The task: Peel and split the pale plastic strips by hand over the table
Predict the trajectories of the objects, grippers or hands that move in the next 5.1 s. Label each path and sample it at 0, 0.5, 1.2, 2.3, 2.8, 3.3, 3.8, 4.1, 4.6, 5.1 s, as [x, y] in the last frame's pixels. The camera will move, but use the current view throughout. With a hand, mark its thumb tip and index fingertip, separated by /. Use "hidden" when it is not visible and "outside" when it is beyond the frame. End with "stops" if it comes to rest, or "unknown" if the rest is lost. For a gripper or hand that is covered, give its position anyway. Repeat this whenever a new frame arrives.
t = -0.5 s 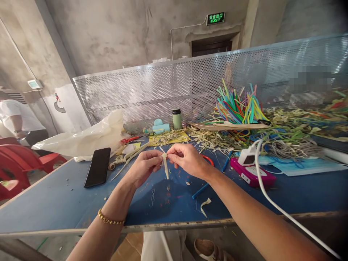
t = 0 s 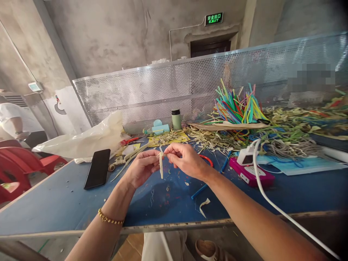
pale thin strips: [161, 159] [166, 160] [167, 162] [167, 163] [168, 164] [165, 162] stops
left hand: [162, 157]/[163, 160] [167, 160]/[168, 163] [169, 164]/[173, 166] [171, 161]/[167, 165] [174, 166]/[167, 170] [170, 162]/[165, 168] [168, 165]/[166, 169] [168, 163]/[166, 167] [169, 162]/[164, 156] [169, 159]/[165, 165]
right hand: [169, 157]/[166, 158] [166, 153]/[166, 159] [167, 157]/[167, 158] [167, 156]/[168, 157] [170, 159]/[168, 159] [168, 160]/[168, 163] [170, 161]/[169, 164] [170, 160]/[169, 163] [168, 160]/[169, 165] [169, 162]/[169, 161]

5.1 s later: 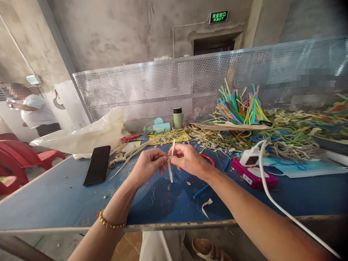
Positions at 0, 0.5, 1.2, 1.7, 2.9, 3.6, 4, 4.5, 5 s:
pale thin strips: [169, 160] [170, 158] [168, 160] [164, 154] [165, 154] [168, 160] [166, 161] [166, 161] [167, 158]
right hand: [171, 160]/[171, 159] [173, 160]/[172, 159] [168, 154]/[171, 156] [170, 148]/[172, 152] [167, 158]/[172, 163] [167, 154]/[171, 159] stops

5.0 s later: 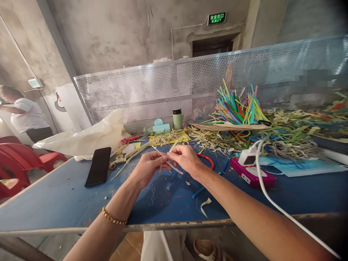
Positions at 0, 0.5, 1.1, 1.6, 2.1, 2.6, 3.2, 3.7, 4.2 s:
left hand: [171, 158]/[169, 160] [170, 161]/[169, 164] [174, 165]/[171, 167] [172, 163]/[172, 167] [173, 164]/[174, 168] [172, 157]/[172, 167] [168, 156]/[166, 162] [170, 160]/[167, 163] [169, 162]/[164, 165]
right hand: [168, 153]/[171, 159] [168, 155]/[170, 160] [168, 153]/[170, 156] [165, 154]/[167, 157] [167, 153]/[169, 156] [165, 153]/[168, 156] [167, 160]/[169, 163] stops

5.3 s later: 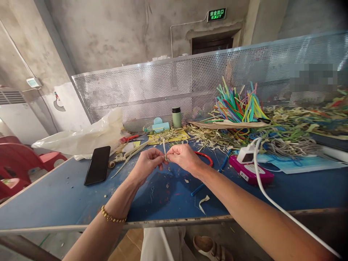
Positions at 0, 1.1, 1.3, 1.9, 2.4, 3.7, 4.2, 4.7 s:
left hand: [167, 157]/[164, 159] [169, 154]/[171, 154] [170, 154]/[171, 158] [171, 157]/[174, 161] [171, 157]/[170, 163] [168, 155]/[166, 158] [167, 155]/[165, 158] [166, 153]/[166, 155]
right hand: [168, 158]/[167, 161] [169, 152]/[171, 154] [169, 154]/[171, 157] [168, 150]/[169, 151] [168, 147]/[171, 150] [167, 151]/[164, 155] [165, 154]/[166, 156] [168, 155]/[163, 153]

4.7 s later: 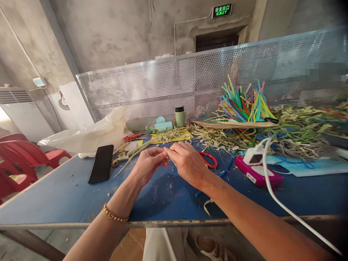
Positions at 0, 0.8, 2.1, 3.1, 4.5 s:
pale thin strips: [166, 150] [165, 149] [165, 147] [168, 156] [167, 157]
right hand: [171, 154]/[166, 153] [170, 150]/[171, 148] [163, 158]/[165, 164] [169, 148]/[172, 151] [171, 156]/[170, 159]

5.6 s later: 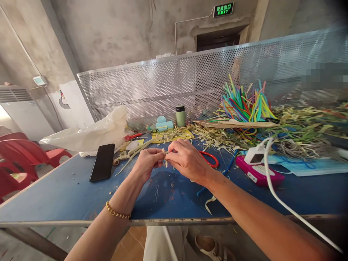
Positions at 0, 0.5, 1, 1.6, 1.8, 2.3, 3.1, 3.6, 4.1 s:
pale thin strips: [166, 157] [170, 154] [171, 155] [168, 151] [169, 151] [171, 152] [171, 156] [172, 161] [179, 166]
left hand: [168, 155]/[166, 158] [174, 158]/[173, 161] [174, 159]/[171, 157] [168, 157]/[166, 155] [171, 157]/[168, 157] [173, 154]/[168, 154] [175, 158]/[171, 157] [177, 163]/[174, 163] [183, 172]/[179, 170]
right hand: [168, 157]/[169, 162] [171, 155]/[173, 156] [171, 156]/[173, 158] [170, 156]/[168, 154] [170, 154]/[171, 157] [176, 154]/[177, 156] [172, 153]/[174, 157] [172, 155]/[174, 158] [169, 151]/[170, 152]

